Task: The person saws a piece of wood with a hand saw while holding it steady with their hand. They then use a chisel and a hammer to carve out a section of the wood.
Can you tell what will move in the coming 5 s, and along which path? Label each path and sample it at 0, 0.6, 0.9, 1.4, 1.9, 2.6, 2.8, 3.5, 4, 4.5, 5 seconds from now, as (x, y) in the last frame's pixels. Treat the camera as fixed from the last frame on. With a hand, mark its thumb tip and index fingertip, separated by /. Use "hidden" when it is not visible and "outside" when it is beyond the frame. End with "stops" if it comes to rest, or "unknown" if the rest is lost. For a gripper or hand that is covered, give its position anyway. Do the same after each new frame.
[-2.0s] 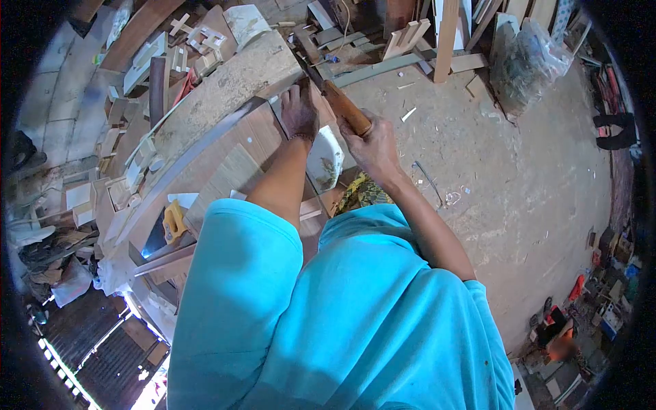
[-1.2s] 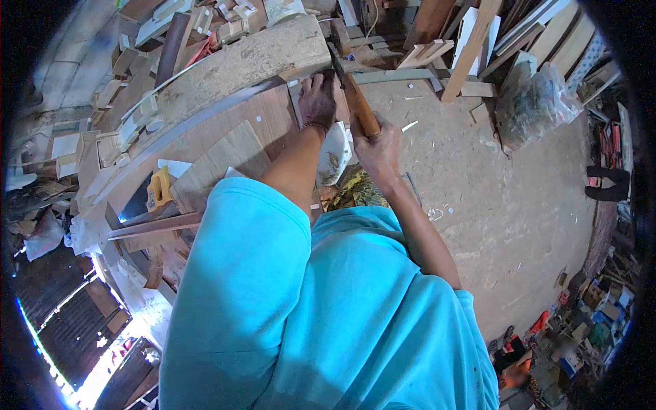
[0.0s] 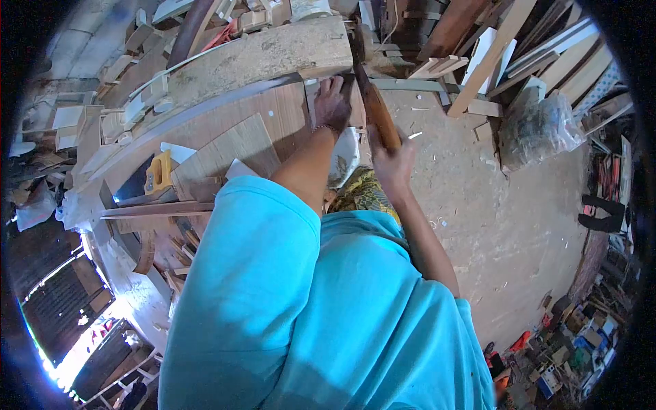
right hand: (373, 133)/(378, 131) (368, 124)/(372, 127) (369, 136)/(375, 138) (371, 129)/(374, 127) (372, 122)/(376, 127) (368, 136)/(376, 132) (370, 140)/(374, 138) (372, 146)/(378, 140) (372, 145)/(377, 135) (379, 146)/(384, 142) (374, 147)/(379, 145)

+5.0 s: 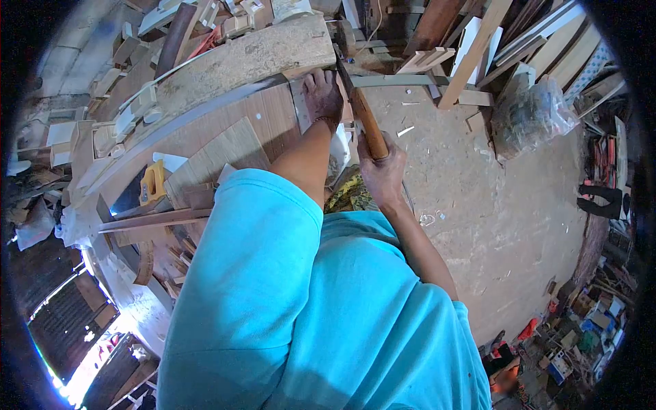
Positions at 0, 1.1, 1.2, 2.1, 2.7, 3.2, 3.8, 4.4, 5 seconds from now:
hand saw with brown wooden handle: (358, 99) (358, 101) (359, 101) (359, 95) (361, 89) (358, 85) (363, 85) (364, 98) (365, 96)
left hand: (331, 85)/(327, 78) (334, 83)/(330, 77) (335, 86)/(331, 80) (332, 91)/(329, 80) (334, 88)/(328, 79) (316, 81)/(315, 75) (337, 90)/(332, 83) (337, 86)/(329, 79) (332, 85)/(325, 79)
right hand: (361, 141)/(366, 138) (359, 146)/(366, 139) (360, 147)/(367, 139) (356, 146)/(364, 137) (357, 134)/(364, 127) (358, 134)/(365, 123) (360, 135)/(367, 123) (360, 151)/(368, 133) (362, 146)/(370, 132)

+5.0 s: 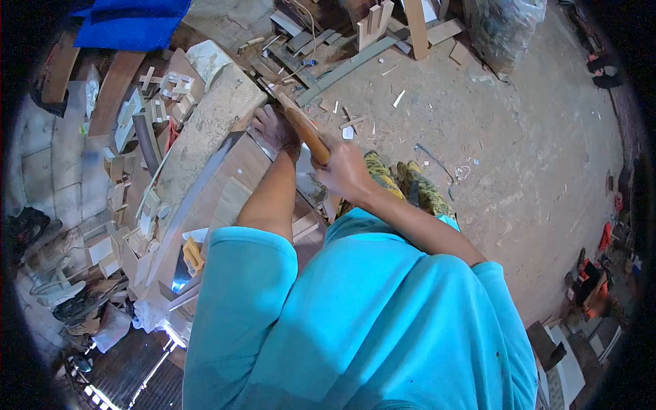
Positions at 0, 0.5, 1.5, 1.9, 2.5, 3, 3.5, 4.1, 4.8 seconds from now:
hand saw with brown wooden handle: (293, 116) (290, 115) (290, 114) (291, 108) (317, 127) (297, 116) (281, 120) (273, 119) (283, 131)
small white-faced wood piece: (257, 136) (257, 136) (257, 136) (257, 136) (265, 123) (248, 134) (264, 137) stops
left hand: (281, 112)/(272, 111) (288, 117)/(276, 107) (290, 114)/(276, 107) (287, 109)/(270, 105) (272, 135)/(263, 130) (257, 121)/(253, 120) (293, 123)/(281, 110) (295, 127)/(274, 109) (280, 126)/(275, 114)
right hand: (315, 161)/(317, 144) (316, 164)/(317, 148) (313, 162)/(314, 138) (312, 143)/(314, 131) (333, 155)/(336, 141) (305, 144)/(318, 140) (286, 151)/(300, 142) (289, 144)/(302, 140) (306, 158)/(313, 151)

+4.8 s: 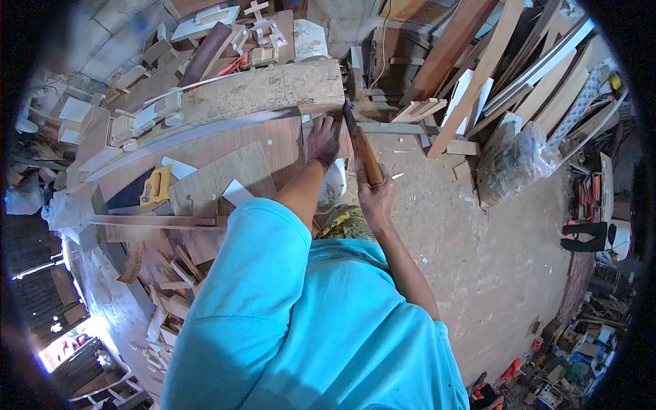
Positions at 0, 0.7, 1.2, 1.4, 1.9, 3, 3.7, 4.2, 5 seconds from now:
right hand: (361, 169)/(365, 168) (359, 169)/(366, 168) (358, 159)/(363, 157) (357, 161)/(362, 162) (355, 170)/(362, 167) (348, 177)/(365, 158) (350, 171)/(363, 155) (343, 171)/(358, 157) (342, 178)/(358, 158)

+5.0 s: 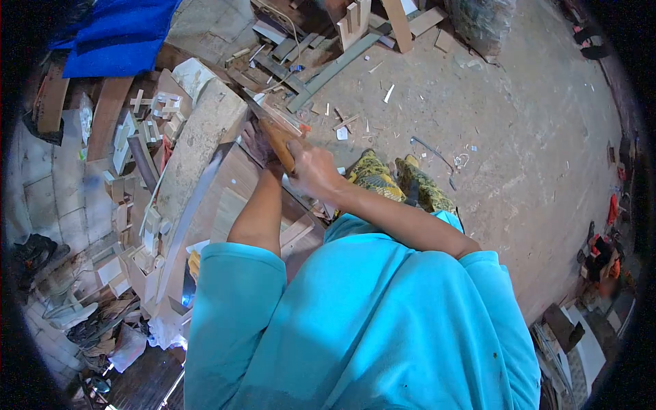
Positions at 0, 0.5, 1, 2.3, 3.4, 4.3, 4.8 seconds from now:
hand saw with brown wooden handle: (269, 130) (275, 131) (282, 136) (284, 135) (270, 124) (270, 122) (278, 131)
right hand: (291, 174)/(289, 145) (296, 171)/(298, 146) (306, 183)/(305, 153) (309, 183)/(310, 156) (292, 165)/(296, 144) (295, 161)/(293, 137) (301, 172)/(302, 153)

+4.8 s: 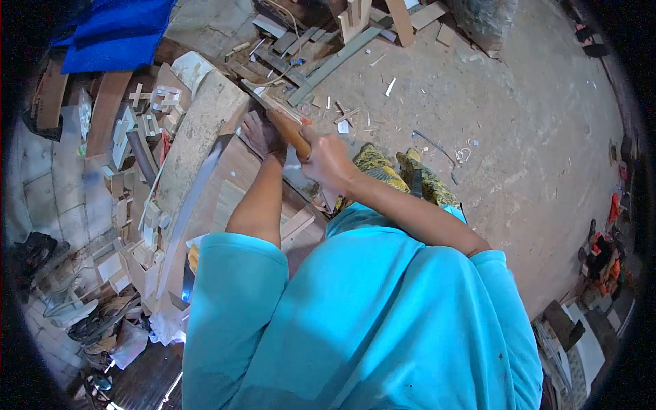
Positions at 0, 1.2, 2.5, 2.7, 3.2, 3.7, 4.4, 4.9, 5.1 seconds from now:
hand saw with brown wooden handle: (278, 121) (286, 127) (253, 107) (261, 118) (265, 111) (265, 111) (252, 116) (244, 113) (254, 115)
right hand: (302, 163)/(303, 143) (309, 173)/(312, 146) (254, 109)/(273, 106) (279, 144)/(288, 135) (272, 115)/(281, 121) (274, 121)/(284, 121) (248, 114)/(257, 106) (237, 111)/(253, 107) (263, 123)/(281, 122)

